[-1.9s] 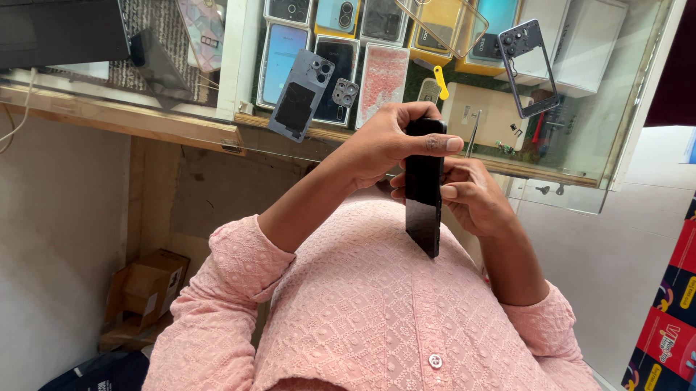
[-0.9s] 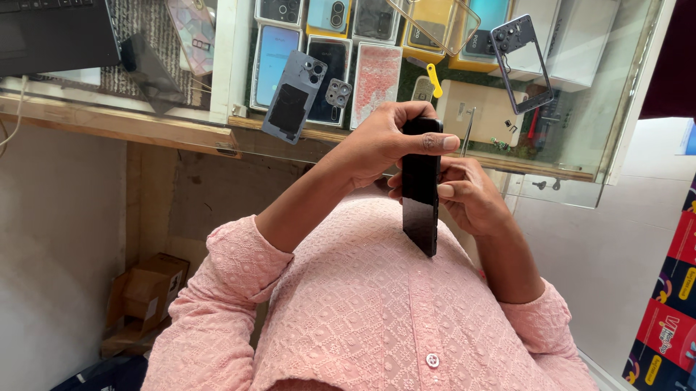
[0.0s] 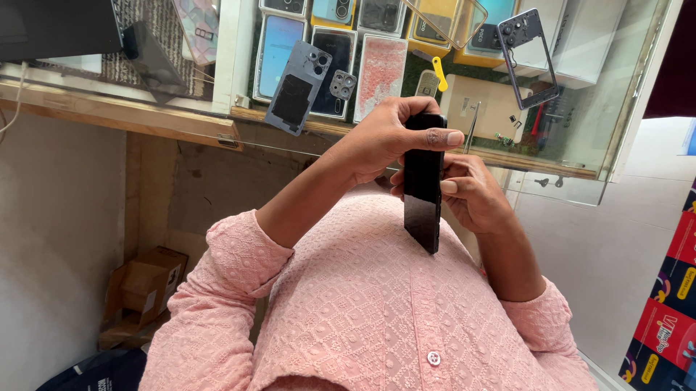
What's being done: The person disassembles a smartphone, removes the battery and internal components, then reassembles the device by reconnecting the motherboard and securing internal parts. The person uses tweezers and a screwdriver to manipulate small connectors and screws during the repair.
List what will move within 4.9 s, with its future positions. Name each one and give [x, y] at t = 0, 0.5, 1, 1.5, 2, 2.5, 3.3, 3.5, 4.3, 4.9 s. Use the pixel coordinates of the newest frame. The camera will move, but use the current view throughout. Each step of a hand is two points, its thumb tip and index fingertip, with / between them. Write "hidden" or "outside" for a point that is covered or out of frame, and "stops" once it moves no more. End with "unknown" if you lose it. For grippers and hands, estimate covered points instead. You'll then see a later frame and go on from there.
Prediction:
opened black smartphone: [422, 182] [421, 185] [420, 186] [420, 186] [421, 185] [420, 180] [432, 146] [435, 137] [438, 148] [422, 182]
left hand: [464, 137]/[448, 132] [460, 140]/[446, 132] [460, 141]/[446, 132] [462, 141]/[446, 134] [463, 140]/[445, 132] [465, 134]/[447, 127] [480, 92]/[461, 89] [482, 82]/[465, 80] [488, 96]/[470, 94] [461, 136]/[446, 130]
right hand: [431, 178]/[395, 154] [431, 179]/[394, 158] [432, 181]/[394, 159] [428, 181]/[392, 158] [427, 180]/[392, 157] [429, 173]/[392, 150] [441, 133]/[401, 119] [442, 120]/[403, 112] [449, 137]/[408, 123] [436, 176]/[395, 156]

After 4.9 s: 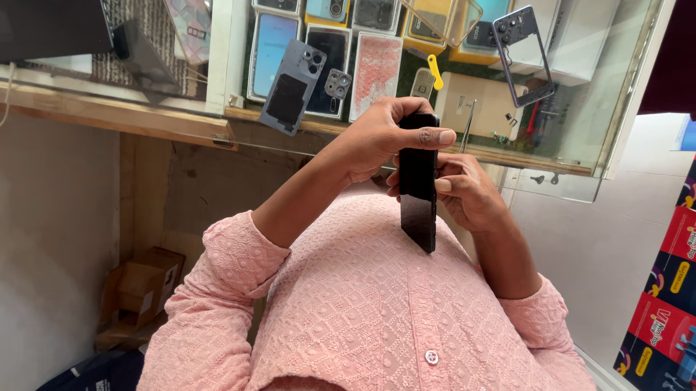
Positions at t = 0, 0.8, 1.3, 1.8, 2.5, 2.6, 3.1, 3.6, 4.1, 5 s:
opened black smartphone: [418, 182] [411, 195] [410, 185] [417, 165] [405, 157] [402, 151] [418, 161] [422, 194] [408, 199] [421, 176]
left hand: [457, 136]/[441, 130] [445, 149]/[431, 142] [441, 130]/[428, 132] [408, 128]/[407, 76] [379, 142]/[385, 136] [373, 139]/[380, 135] [383, 151]/[386, 140] [404, 173]/[425, 160] [396, 158]/[417, 142] [409, 138]/[425, 141]
right hand: [431, 176]/[391, 156] [418, 190]/[385, 167] [416, 197]/[380, 167] [396, 184]/[413, 118] [432, 187]/[451, 126] [452, 173]/[449, 140] [469, 169]/[470, 150] [473, 168]/[494, 116] [481, 143]/[480, 113] [501, 126]/[510, 120]

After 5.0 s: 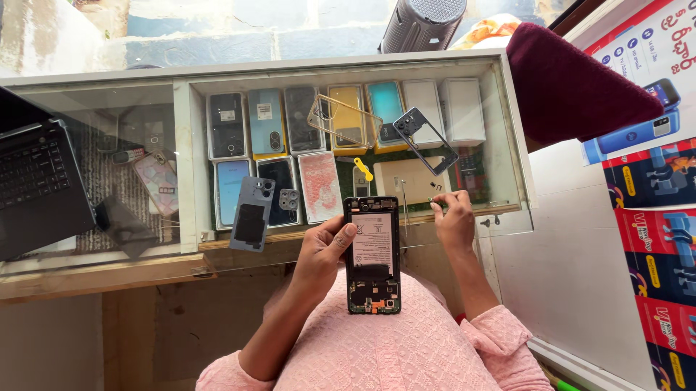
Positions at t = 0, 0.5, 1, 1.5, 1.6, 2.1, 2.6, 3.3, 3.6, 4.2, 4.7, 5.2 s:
opened black smartphone: [373, 254] [370, 259] [374, 265] [378, 268] [379, 268] [382, 268] [382, 267] [384, 268] [384, 269] [384, 270] [378, 275] [380, 276]
small green circuit board: [439, 205] [431, 192] [409, 207] [417, 207] [424, 201] [439, 203] [381, 210] [377, 220] [382, 220] [385, 224] [382, 229] [386, 232]
left hand: [352, 227]/[368, 225] [352, 236]/[362, 237] [357, 244]/[365, 240] [363, 247]/[371, 239] [364, 248]/[371, 240] [367, 249]/[374, 239] [370, 251]/[375, 243] [375, 250]/[376, 245] [375, 251]/[375, 248] [375, 252]/[374, 254] [356, 228]/[373, 252] [363, 231]/[372, 252]
right hand: [428, 194]/[433, 188] [429, 196]/[429, 185] [413, 215]/[417, 201] [414, 213]/[413, 199] [422, 209]/[421, 201] [434, 211]/[449, 205] [390, 209]/[390, 201] [383, 218]/[389, 211] [383, 219]/[385, 209] [394, 222]/[393, 212] [393, 227]/[389, 210] [395, 227]/[399, 219]

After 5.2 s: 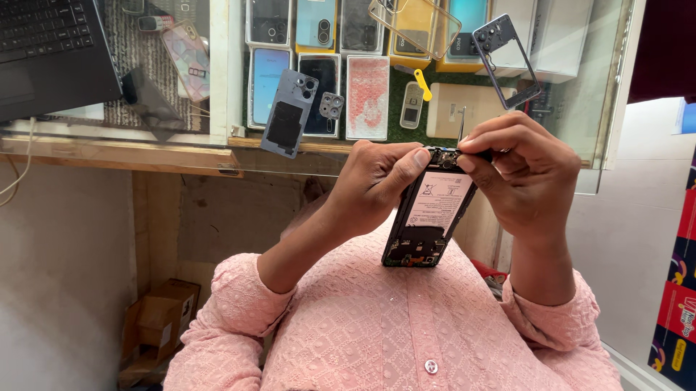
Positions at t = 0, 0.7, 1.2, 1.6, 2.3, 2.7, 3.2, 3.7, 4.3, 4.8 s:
opened black smartphone: [431, 209] [430, 215] [429, 217] [430, 221] [432, 222] [434, 227] [433, 235] [432, 241] [424, 227] [432, 220]
small green circuit board: [448, 160] [444, 173] [441, 176] [442, 184] [446, 185] [446, 192] [447, 201] [444, 207] [442, 187] [446, 178]
left hand: [425, 151]/[425, 180] [427, 171]/[417, 196] [424, 178]/[408, 198] [426, 185]/[404, 208] [434, 185]/[437, 187] [436, 195]/[438, 199] [438, 205]/[422, 215] [436, 210]/[426, 220] [423, 181]/[409, 207] [430, 180]/[431, 190]
right hand: [462, 155]/[470, 146] [461, 171]/[468, 164] [457, 174]/[465, 165] [462, 182]/[461, 167] [460, 184]/[460, 174] [453, 192]/[457, 184] [453, 198]/[459, 191] [458, 204]/[455, 200] [462, 181]/[470, 172] [459, 172]/[470, 168]

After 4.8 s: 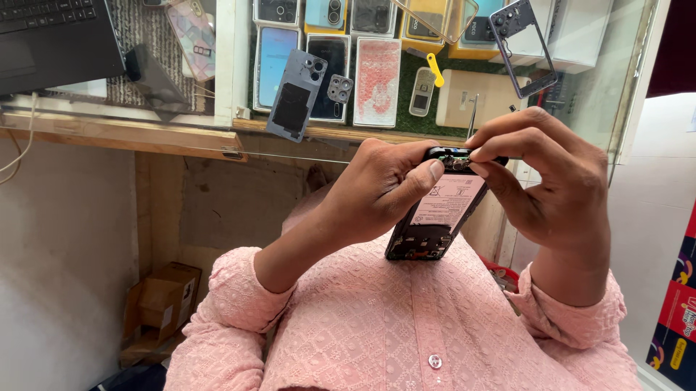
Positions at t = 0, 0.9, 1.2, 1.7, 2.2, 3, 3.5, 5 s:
small green circuit board: [457, 162] [454, 148] [453, 147] [452, 148] [450, 152] [455, 149] [452, 148] [457, 169]
left hand: [441, 163]/[440, 174] [431, 135]/[435, 172] [435, 143]/[440, 162] [435, 152]/[438, 163] [431, 154]/[436, 166] [439, 148]/[417, 177] [435, 152]/[434, 165] [442, 172]/[421, 199]
right hand: [471, 155]/[482, 151] [464, 152]/[475, 145] [461, 150]/[470, 142] [461, 147]/[469, 142] [456, 154]/[467, 149] [470, 153]/[485, 143] [462, 154]/[470, 145] [475, 167]/[473, 163]

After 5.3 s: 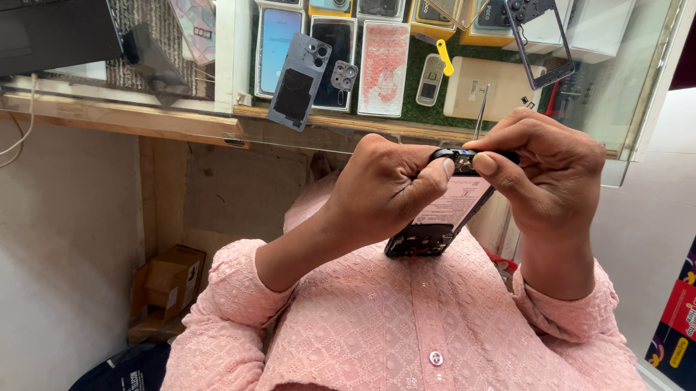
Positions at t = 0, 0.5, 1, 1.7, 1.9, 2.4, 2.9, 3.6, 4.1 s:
opened black smartphone: [440, 204] [439, 199] [439, 197] [438, 200] [438, 201] [433, 200] [434, 198] [431, 195] [433, 189]
small green circuit board: [463, 162] [456, 157] [454, 154] [454, 157] [451, 157] [447, 151] [452, 150] [449, 145] [450, 137]
left hand: [448, 162]/[425, 190] [439, 158]/[420, 184] [438, 155]/[419, 181] [439, 157]/[418, 184] [438, 157]/[418, 185] [431, 153]/[410, 179] [432, 158]/[422, 176] [415, 148]/[443, 147] [420, 142]/[438, 146]
right hand: [480, 158]/[478, 151] [473, 164]/[474, 141] [468, 159]/[470, 137] [466, 153]/[470, 146] [464, 154]/[468, 146] [464, 156]/[465, 133] [474, 147]/[483, 132] [463, 135]/[473, 132] [464, 132]/[473, 122]

